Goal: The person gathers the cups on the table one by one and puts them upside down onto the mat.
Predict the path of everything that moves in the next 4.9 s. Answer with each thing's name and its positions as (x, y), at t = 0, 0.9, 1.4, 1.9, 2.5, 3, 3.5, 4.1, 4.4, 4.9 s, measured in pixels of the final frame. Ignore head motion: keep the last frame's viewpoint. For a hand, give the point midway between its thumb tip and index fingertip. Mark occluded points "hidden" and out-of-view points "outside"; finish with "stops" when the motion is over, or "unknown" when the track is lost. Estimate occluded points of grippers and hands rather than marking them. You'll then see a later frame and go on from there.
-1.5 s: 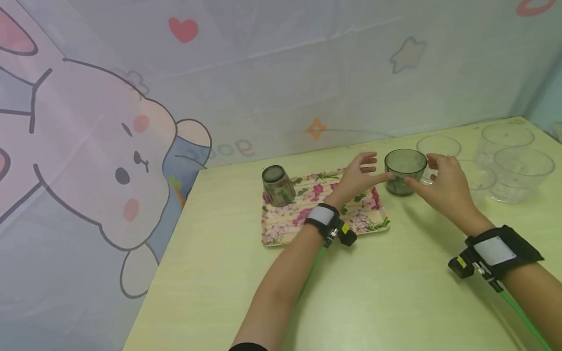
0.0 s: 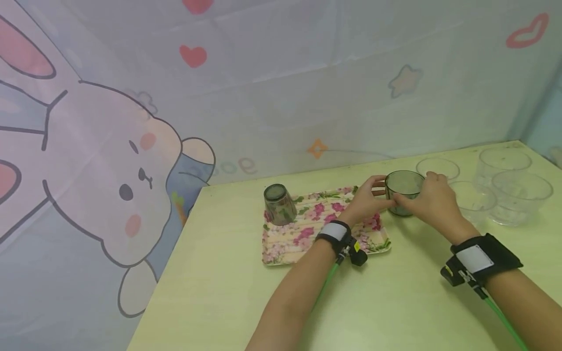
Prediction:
smoky green glass cup: (404, 192) (404, 190) (399, 188) (391, 185) (377, 184) (368, 181) (361, 182) (351, 187) (349, 190) (347, 192)
left hand: (392, 187) (393, 186) (388, 184) (381, 181) (367, 179) (360, 177) (354, 178) (345, 184) (342, 187) (341, 190)
right hand: (407, 187) (407, 186) (401, 183) (393, 179) (379, 176) (372, 174) (365, 175) (356, 180) (353, 183) (353, 186)

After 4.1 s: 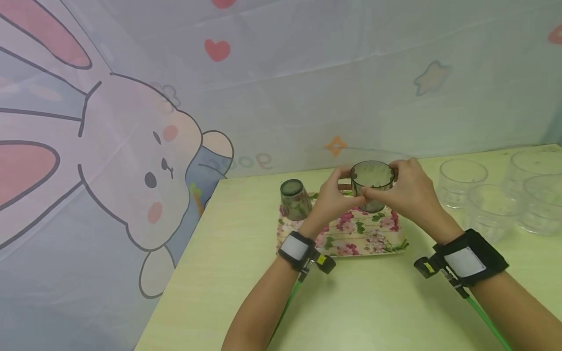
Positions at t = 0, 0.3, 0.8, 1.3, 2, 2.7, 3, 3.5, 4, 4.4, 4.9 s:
smoky green glass cup: (371, 185) (369, 188) (369, 190) (370, 190) (368, 186) (360, 174) (355, 171) (352, 167) (352, 168) (354, 170) (356, 172)
left hand: (364, 182) (361, 185) (360, 188) (363, 188) (361, 186) (354, 177) (350, 175) (344, 171) (342, 174) stops

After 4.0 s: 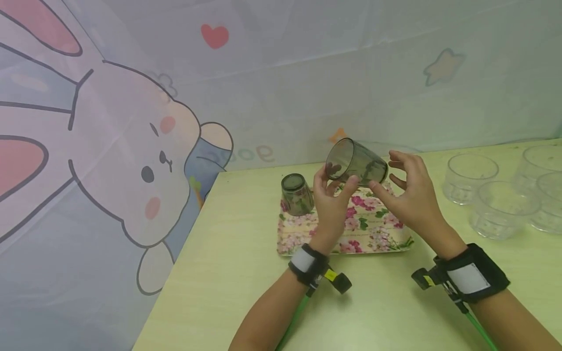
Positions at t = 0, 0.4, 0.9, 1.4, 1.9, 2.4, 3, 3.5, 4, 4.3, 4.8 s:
smoky green glass cup: (357, 164) (358, 165) (360, 168) (362, 170) (361, 170) (361, 169) (365, 166) (366, 169) (366, 172) (367, 174) (369, 178)
left hand: (345, 170) (345, 172) (347, 173) (350, 174) (351, 175) (352, 173) (342, 168) (342, 164) (353, 168) (359, 174) (365, 178)

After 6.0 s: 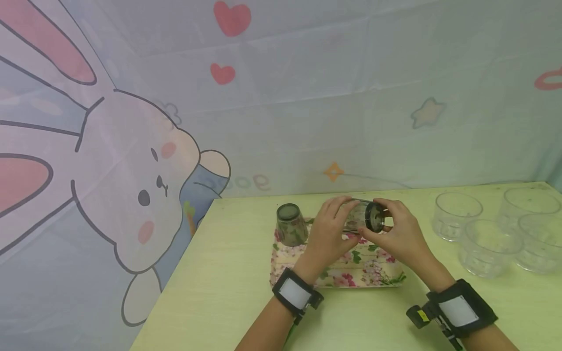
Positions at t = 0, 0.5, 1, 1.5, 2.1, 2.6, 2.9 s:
smoky green glass cup: (361, 215) (359, 216) (352, 210) (352, 210) (354, 218) (350, 217) (340, 219)
left hand: (361, 214) (358, 213) (354, 207) (350, 205) (351, 212) (340, 207) (331, 210)
right hand: (368, 211) (366, 208) (367, 200) (364, 198) (360, 204) (356, 205) (347, 207)

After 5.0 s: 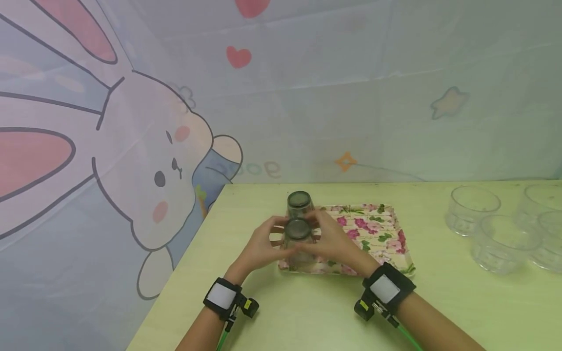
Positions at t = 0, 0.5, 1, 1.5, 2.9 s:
left hand: (301, 230) (300, 233) (299, 234) (299, 233) (320, 220)
right hand: (305, 228) (304, 232) (304, 232) (305, 233) (340, 219)

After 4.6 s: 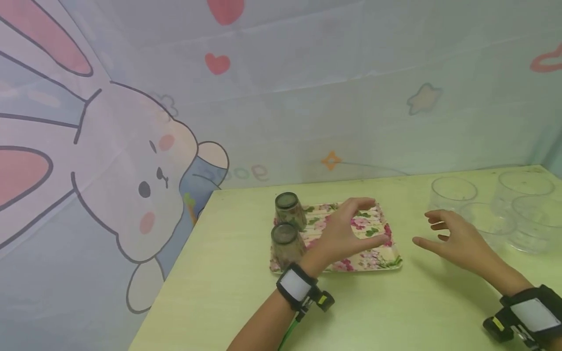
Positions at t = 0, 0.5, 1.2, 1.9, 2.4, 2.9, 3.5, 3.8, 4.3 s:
left hand: (381, 216) (402, 214) (427, 219) (448, 223) (460, 222) (464, 217) (468, 220) (471, 221) (473, 223)
right hand: (415, 223) (428, 234) (456, 247) (490, 250) (504, 241) (502, 230) (497, 228) stops

